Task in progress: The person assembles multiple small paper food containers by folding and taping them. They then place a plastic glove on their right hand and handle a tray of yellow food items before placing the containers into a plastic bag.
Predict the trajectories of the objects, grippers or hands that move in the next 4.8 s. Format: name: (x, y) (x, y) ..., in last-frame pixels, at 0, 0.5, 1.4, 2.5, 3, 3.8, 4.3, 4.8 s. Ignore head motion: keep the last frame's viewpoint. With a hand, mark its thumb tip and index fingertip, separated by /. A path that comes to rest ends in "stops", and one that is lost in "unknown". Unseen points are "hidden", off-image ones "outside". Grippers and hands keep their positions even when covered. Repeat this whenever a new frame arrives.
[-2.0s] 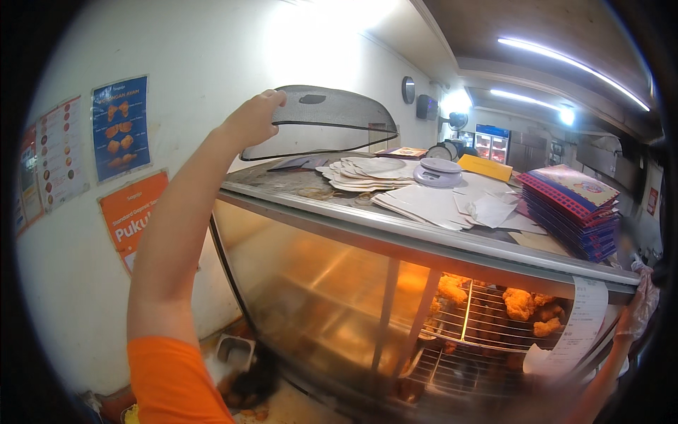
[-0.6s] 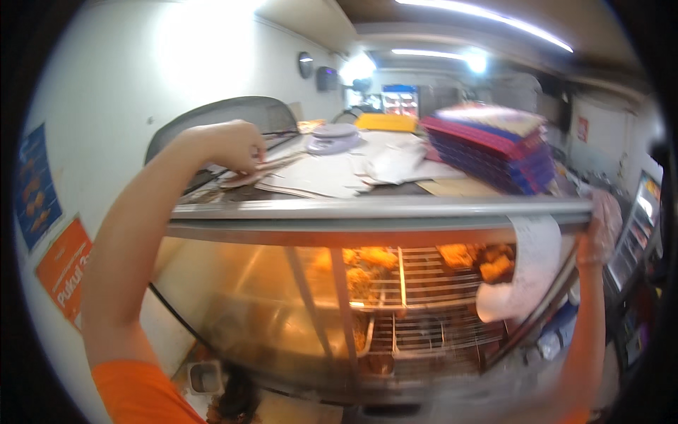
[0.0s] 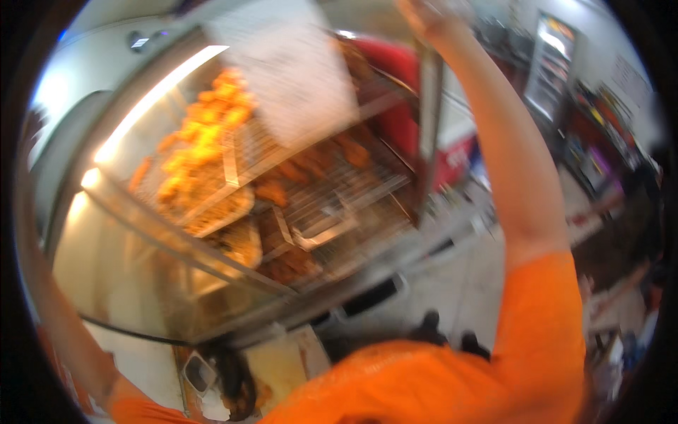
left hand: (55, 120)/(57, 115) (354, 338)/(354, 329) (441, 289)/(438, 288) (522, 167)/(523, 174) (532, 181)/(532, 187) (516, 149)/(520, 153) (460, 171)/(457, 173) (462, 185)/(464, 189)

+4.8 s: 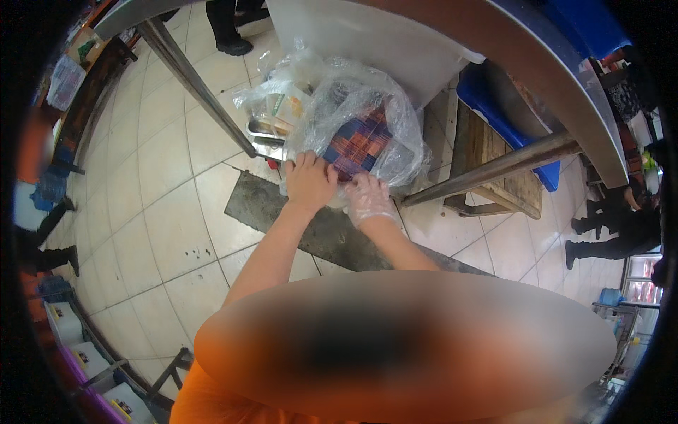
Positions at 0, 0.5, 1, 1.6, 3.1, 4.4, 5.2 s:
bunch of flat blue and orange cartons: (344, 164) (344, 164) (344, 164) (344, 164) (344, 164) (329, 178) (340, 186)
large clear plastic bag of cartons: (358, 127) (359, 131) (357, 137) (356, 136) (357, 141) (354, 137) (354, 137)
left hand: (330, 170)/(321, 163) (317, 158)/(309, 160) (309, 161)/(311, 161) (312, 167)/(312, 170) (352, 201)/(350, 205) (344, 164)/(320, 179) (336, 166)/(315, 177)
right hand: (355, 194)/(352, 185) (345, 202)/(343, 191) (341, 216)/(336, 196) (349, 211)/(340, 195) (377, 217)/(374, 208) (352, 197)/(364, 175) (360, 207)/(372, 191)

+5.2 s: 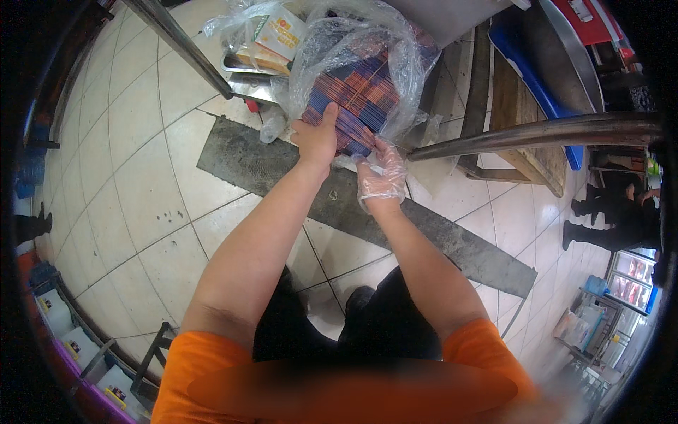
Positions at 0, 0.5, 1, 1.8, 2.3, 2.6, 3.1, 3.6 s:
bunch of flat blue and orange cartons: (341, 126) (333, 128) (329, 135) (331, 130) (323, 116) (321, 132) (287, 146) (192, 345)
left hand: (332, 106)/(304, 120) (338, 110)/(308, 119) (340, 120)/(303, 121) (328, 110)/(307, 117) (317, 101)/(282, 124) (315, 118)/(281, 128) (246, 140)/(252, 133) (206, 304)/(227, 266)
right hand: (360, 158)/(375, 138) (352, 162)/(355, 131) (336, 166)/(343, 133) (363, 117)/(361, 136) (349, 117)/(349, 133) (349, 120)/(350, 138) (368, 112)/(365, 122) (342, 202)/(304, 222)

